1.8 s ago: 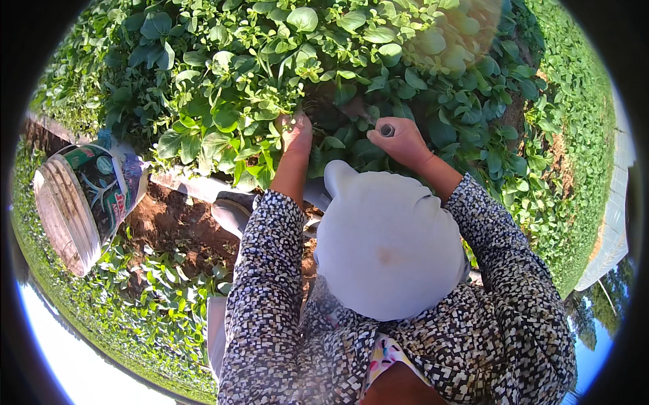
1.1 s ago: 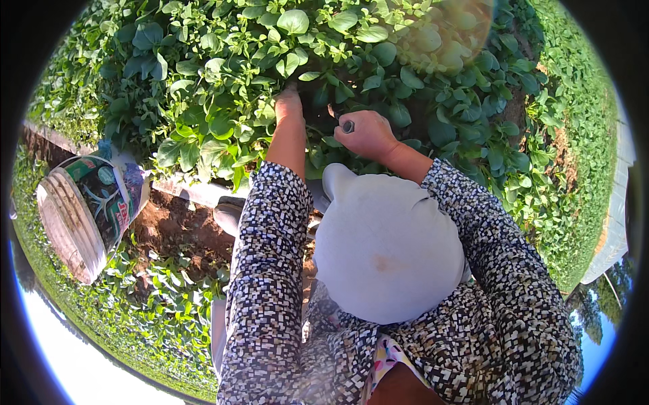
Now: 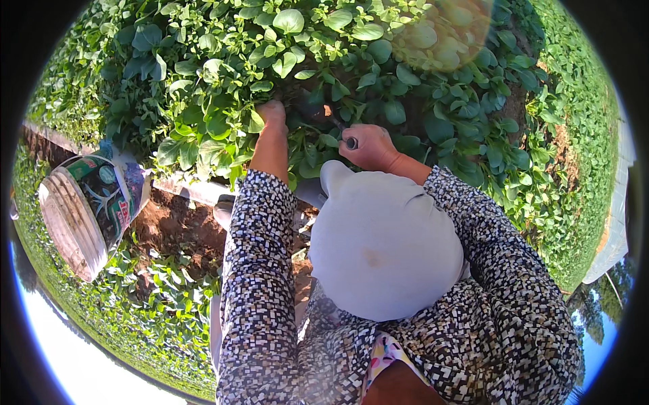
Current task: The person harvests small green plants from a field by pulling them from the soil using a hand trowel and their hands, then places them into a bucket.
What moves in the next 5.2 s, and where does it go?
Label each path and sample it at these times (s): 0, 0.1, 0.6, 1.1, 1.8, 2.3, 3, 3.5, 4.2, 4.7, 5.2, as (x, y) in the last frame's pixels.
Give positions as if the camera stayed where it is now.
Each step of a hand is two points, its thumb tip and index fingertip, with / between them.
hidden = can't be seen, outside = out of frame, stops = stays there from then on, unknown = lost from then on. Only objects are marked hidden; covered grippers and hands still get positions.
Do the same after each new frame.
metal hand trowel: (336, 122) (327, 117) (339, 119) (320, 123) (315, 125) (305, 114) (302, 111) (279, 99) (305, 113) (316, 125) (304, 130)
bunch of small green plants: (256, 95) (252, 94) (229, 111) (231, 127) (255, 94) (232, 95) (245, 74) (227, 71) (105, 142) hidden hidden
left hand: (269, 97)/(261, 94) (269, 96)/(260, 91) (235, 113)/(242, 108) (253, 127)/(258, 130) (281, 94)/(253, 98) (250, 91)/(258, 90) (260, 87)/(255, 85) (245, 84)/(232, 82) (129, 147)/(133, 144) (76, 202)/(57, 211) (271, 128)/(259, 113)
right hand: (341, 141)/(347, 142) (333, 137)/(338, 137) (349, 135)/(358, 142) (334, 144)/(341, 144) (320, 136)/(329, 136) (314, 133)/(321, 132) (308, 127)/(318, 129) (293, 118)/(297, 116) (323, 133)/(330, 132) (336, 144)/(347, 139) (320, 149)/(324, 148)

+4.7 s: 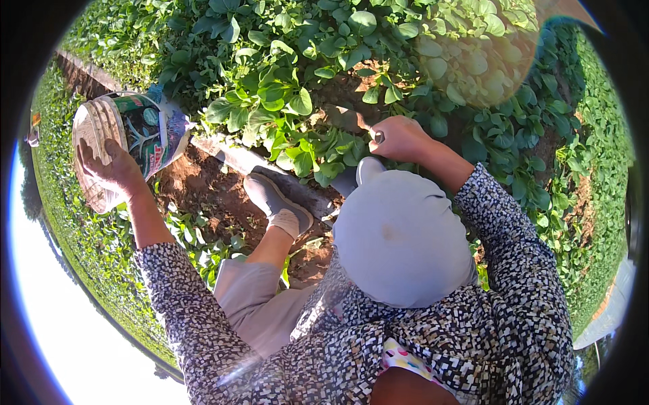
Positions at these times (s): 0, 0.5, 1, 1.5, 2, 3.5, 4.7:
metal hand trowel: (360, 124) (348, 126) (397, 100) (414, 146) (371, 118) (381, 139) (373, 140)
left hand: (107, 136)/(84, 139) (313, 119)/(305, 103) (317, 97)/(322, 100) (292, 134)/(294, 122) (326, 152)/(314, 137) (348, 160)/(334, 146) (339, 128)/(332, 126)
right hand: (375, 145)/(386, 143) (359, 146)/(363, 147) (411, 127)/(421, 129) (428, 176)/(430, 173) (393, 152)/(404, 152) (407, 167)/(414, 166) (386, 159)/(392, 157)

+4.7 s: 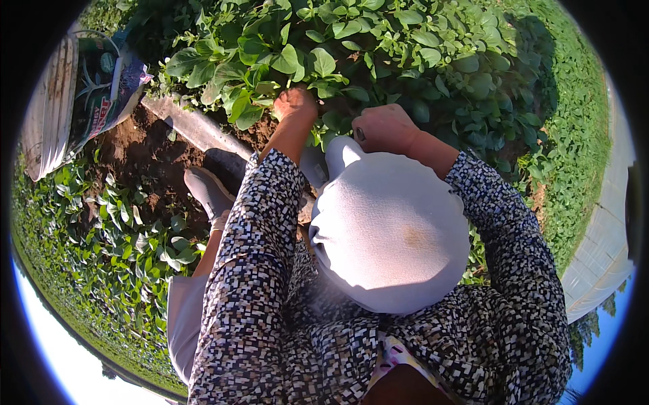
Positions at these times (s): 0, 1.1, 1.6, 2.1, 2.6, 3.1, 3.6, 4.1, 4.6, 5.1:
metal hand trowel: (352, 115) (369, 113) (359, 114) (347, 113) (259, 131) (274, 100) (291, 80) (274, 86) (281, 89) (270, 96)
bunch of small green plants: hidden hidden hidden hidden hidden hidden hidden (221, 98) (240, 118) (215, 93)
left hand: (312, 101)/(304, 99) (242, 108)/(245, 105) (331, 100)/(326, 88) (315, 102)/(314, 95) (231, 110)/(229, 104) (330, 99)/(317, 81) (262, 69)/(243, 68) (235, 79)/(235, 78) (254, 114)/(248, 113) (213, 91)/(222, 78)
right hand: (363, 137)/(368, 136) (385, 144)/(394, 142) (367, 131)/(377, 134) (367, 141)/(367, 137) (302, 114)/(327, 117) (298, 103)/(315, 106) (310, 95)/(326, 91) (291, 104)/(296, 100) (299, 101)/(312, 98) (280, 106)/(290, 105)

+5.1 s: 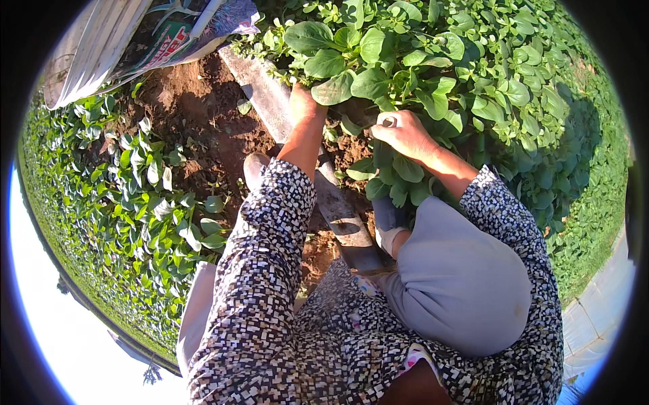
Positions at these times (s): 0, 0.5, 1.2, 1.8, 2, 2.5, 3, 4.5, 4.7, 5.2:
metal hand trowel: (367, 118) (355, 107) (350, 108) (365, 107) (367, 107) (364, 103) (378, 102) (371, 89) (392, 90) (382, 53)
bunch of small green plants: (295, 78) (284, 58) (287, 53) (297, 51) (288, 51) (283, 41) (290, 36) (342, 9) (332, 8) outside
left hand: (295, 76)/(308, 66) (327, 70)/(304, 64) (327, 60)/(315, 58) (316, 47)/(323, 45) (332, 61)/(319, 55) (315, 42)/(308, 38) (330, 40)/(327, 38) (344, 29)/(336, 23) (351, 24)/(342, 16) (365, 27)/(360, 22)
right hand: (375, 134)/(381, 135) (364, 117)/(370, 121) (359, 110)/(371, 123) (371, 123)/(378, 123) (374, 133)/(376, 129) (368, 111)/(377, 114) (376, 114)/(384, 120) (370, 94)/(377, 93) (385, 101)/(400, 113) (380, 67)/(390, 75)

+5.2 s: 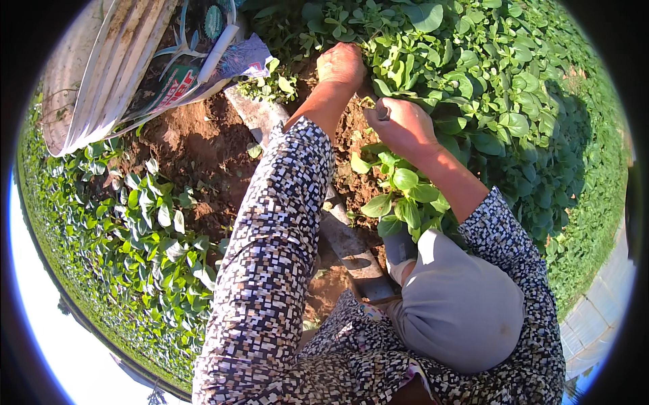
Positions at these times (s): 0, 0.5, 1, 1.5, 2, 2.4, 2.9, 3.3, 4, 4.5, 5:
metal hand trowel: (372, 99) (377, 123) (341, 116) (316, 119) (318, 116) (327, 111) (310, 104) (340, 107) (366, 113) (341, 89) (355, 115)
bunch of small green plants: (346, 35) (295, 102) (283, 66) (255, 70) (237, 84) (253, 62) (239, 69) (265, 54) (296, 38) (304, 26) (263, 44)
left hand: (356, 69)/(351, 64) (326, 112)/(314, 102) (306, 79)/(283, 84) (276, 72)/(267, 64) (272, 73)/(264, 72) (274, 66)/(259, 64) (264, 67)/(266, 66) (271, 54)/(264, 53) (315, 48)/(294, 32) (309, 38)/(297, 33) (282, 50)/(274, 44)
right hand: (370, 114)/(379, 120) (375, 142)/(388, 148) (348, 133)/(352, 131) (330, 127)/(336, 128) (329, 128)/(332, 129) (332, 140)/(334, 135) (331, 128)/(336, 127) (343, 122)/(354, 129) (353, 119)/(363, 128) (332, 100)/(334, 103) (347, 120)/(355, 125)

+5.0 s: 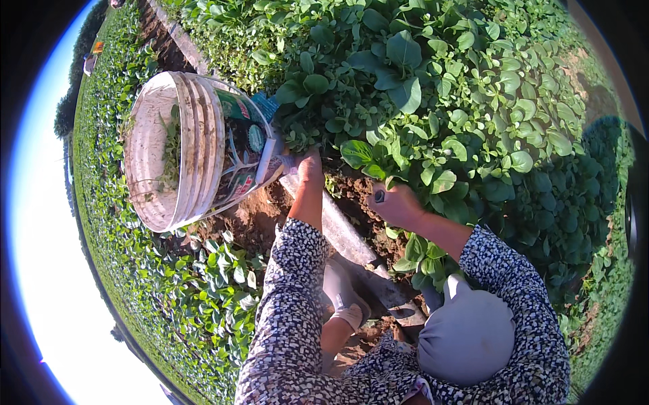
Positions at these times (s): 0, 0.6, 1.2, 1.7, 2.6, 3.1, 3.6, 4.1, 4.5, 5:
metal hand trowel: (377, 191) (390, 191) (378, 195) (398, 209) (404, 219) (500, 227) (531, 300) (512, 280) (510, 273) (530, 277)
bunch of small green plants: (301, 137) (292, 193) (308, 172) (261, 200) hidden hidden hidden hidden hidden hidden
left hand: (317, 141)/(310, 134) (294, 191)/(301, 184) (321, 178)/(317, 172) (275, 208)/(259, 189) (366, 219)/(360, 205) (126, 135)/(123, 122) (348, 179)/(353, 158) (343, 217)/(347, 192) (375, 249)/(375, 227) (394, 253)/(394, 235)
right hand: (371, 197)/(380, 199) (381, 203)/(387, 203) (386, 211)/(395, 216) (392, 221)/(400, 225) (415, 244)/(426, 243) (485, 242)/(489, 248) (525, 316)/(522, 323) (496, 299)/(497, 296) (501, 289)/(500, 286) (519, 291)/(516, 290)

